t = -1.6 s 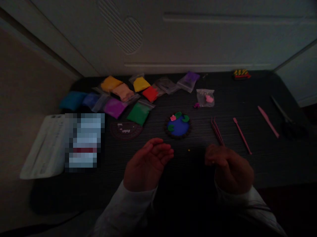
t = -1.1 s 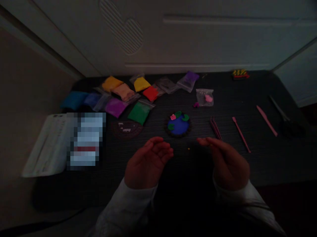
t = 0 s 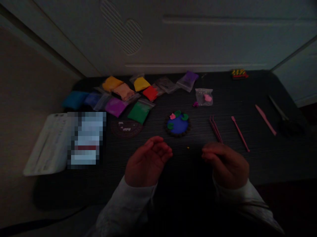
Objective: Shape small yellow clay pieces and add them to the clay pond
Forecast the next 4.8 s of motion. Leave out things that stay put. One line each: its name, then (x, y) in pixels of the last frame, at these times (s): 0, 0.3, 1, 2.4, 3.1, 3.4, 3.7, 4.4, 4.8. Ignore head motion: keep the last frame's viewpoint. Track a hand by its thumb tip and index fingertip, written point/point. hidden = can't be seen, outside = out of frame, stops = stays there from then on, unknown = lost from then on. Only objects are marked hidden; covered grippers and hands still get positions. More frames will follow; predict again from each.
left hand: (153, 143)/(161, 139) (153, 143)/(161, 140) (191, 157)/(193, 146) (195, 172)/(191, 150) (196, 167)/(192, 147) (185, 161)/(182, 142) (178, 155)/(177, 143) unknown
right hand: (206, 157)/(204, 153) (200, 159)/(205, 156) (215, 149)/(216, 143) (212, 151)/(214, 144) (207, 150)/(211, 136) (210, 153)/(209, 155) (205, 151)/(206, 143) unknown

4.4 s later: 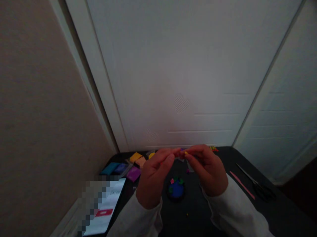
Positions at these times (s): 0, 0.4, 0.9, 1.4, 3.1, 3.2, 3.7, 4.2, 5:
yellow clay piece: (185, 153) (184, 146) (182, 152) stops
left hand: (170, 156)/(179, 151) (172, 155)/(183, 148) (172, 155)/(184, 156) (172, 151)/(182, 152) (173, 150)/(183, 152) (174, 150)/(183, 151) (174, 151)/(184, 150) (175, 154)/(183, 152) (176, 150)/(183, 148)
right hand: (188, 158)/(187, 153) (185, 153)/(184, 146) (179, 153)/(183, 139) (181, 154)/(183, 139) (180, 157)/(180, 141) stops

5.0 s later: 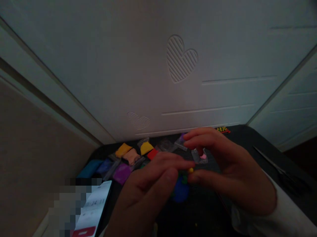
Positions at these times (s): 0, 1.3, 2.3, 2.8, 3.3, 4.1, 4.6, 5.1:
yellow clay piece: (191, 170) (180, 161) (181, 166) (182, 165) (186, 170) (189, 173) (191, 178) (195, 189)
left hand: (178, 170)/(195, 167) (179, 163)/(182, 154) (180, 161)/(185, 163) (181, 162)/(187, 159) (186, 170)/(191, 165) (184, 173)/(196, 164) (181, 191)/(198, 170) (195, 204)/(205, 182)
right hand: (190, 181)/(187, 148) (187, 170)/(181, 155) (187, 170)/(179, 160) (187, 171)/(179, 158) (190, 176)/(185, 154) (189, 179)/(183, 158) (189, 183)/(182, 161) (189, 193)/(181, 161)

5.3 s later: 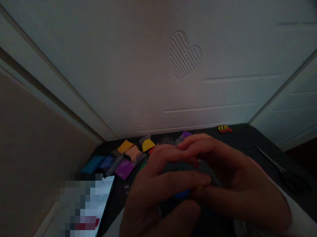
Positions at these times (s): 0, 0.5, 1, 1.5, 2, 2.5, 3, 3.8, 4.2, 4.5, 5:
yellow clay piece: (200, 188) (192, 173) (180, 156) (183, 158) (187, 165) (186, 165) (186, 167) (188, 177) (188, 178) (190, 180) (189, 182)
left hand: (198, 203)/(209, 181) (187, 174)/(198, 171) (176, 155)/(183, 152) (181, 159)/(186, 155) (184, 164)/(187, 162) (186, 166)/(186, 160) (184, 169)/(186, 164) (180, 176)/(189, 174) (181, 179)/(189, 176) (181, 179)/(186, 176) (181, 181)/(189, 180)
right hand: (192, 193)/(186, 156) (190, 185)/(185, 153) (191, 170)/(193, 159) (192, 172)/(189, 164) (192, 170)/(192, 172) (193, 172)/(189, 174) (192, 174)/(190, 177) (196, 182)/(191, 179) (196, 182)/(191, 181) (198, 188)/(194, 183) (196, 185)/(192, 184)

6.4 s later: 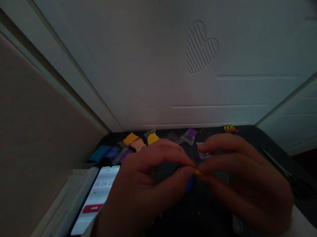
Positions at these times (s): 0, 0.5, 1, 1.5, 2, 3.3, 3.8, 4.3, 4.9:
yellow clay piece: (198, 172) (198, 173) (204, 178) (204, 181) (203, 185) (198, 179) (197, 177) (195, 176) (199, 178)
left hand: (190, 169)/(196, 170) (189, 170)/(194, 172) (189, 181)/(200, 173) (193, 187)/(201, 187) (192, 190)/(199, 192) (190, 184)/(196, 180) (186, 177)/(194, 176) (186, 179)/(195, 176) (186, 178)/(196, 172)
right hand: (204, 174)/(202, 170) (205, 176)/(204, 174) (208, 182)/(205, 174) (206, 186)/(203, 178) (205, 190)/(203, 182) (204, 185)/(202, 179) (204, 183)/(200, 177) (204, 184)/(201, 178) (208, 185)/(206, 179)

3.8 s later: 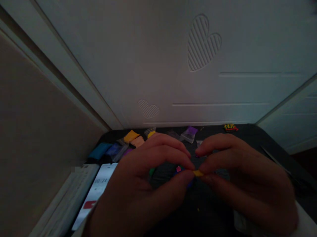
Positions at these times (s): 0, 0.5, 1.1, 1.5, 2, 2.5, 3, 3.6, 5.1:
yellow clay piece: (198, 173) (197, 172) (200, 175) (203, 183) (203, 185) (204, 181) (201, 179) (204, 165) (198, 162)
left hand: (186, 173)/(196, 173) (187, 175)/(196, 172) (187, 175)/(197, 168) (190, 189)/(201, 182) (192, 189)/(201, 186) (188, 181)/(198, 177) (190, 178)/(198, 175) (199, 172)/(203, 164) (201, 165)/(197, 162)
right hand: (205, 179)/(201, 173) (205, 180)/(202, 175) (209, 181)/(207, 176) (208, 185)/(205, 180) (209, 189)/(207, 184) (208, 184)/(204, 178) (207, 182)/(204, 177) (210, 175)/(209, 169) (209, 170)/(204, 167)

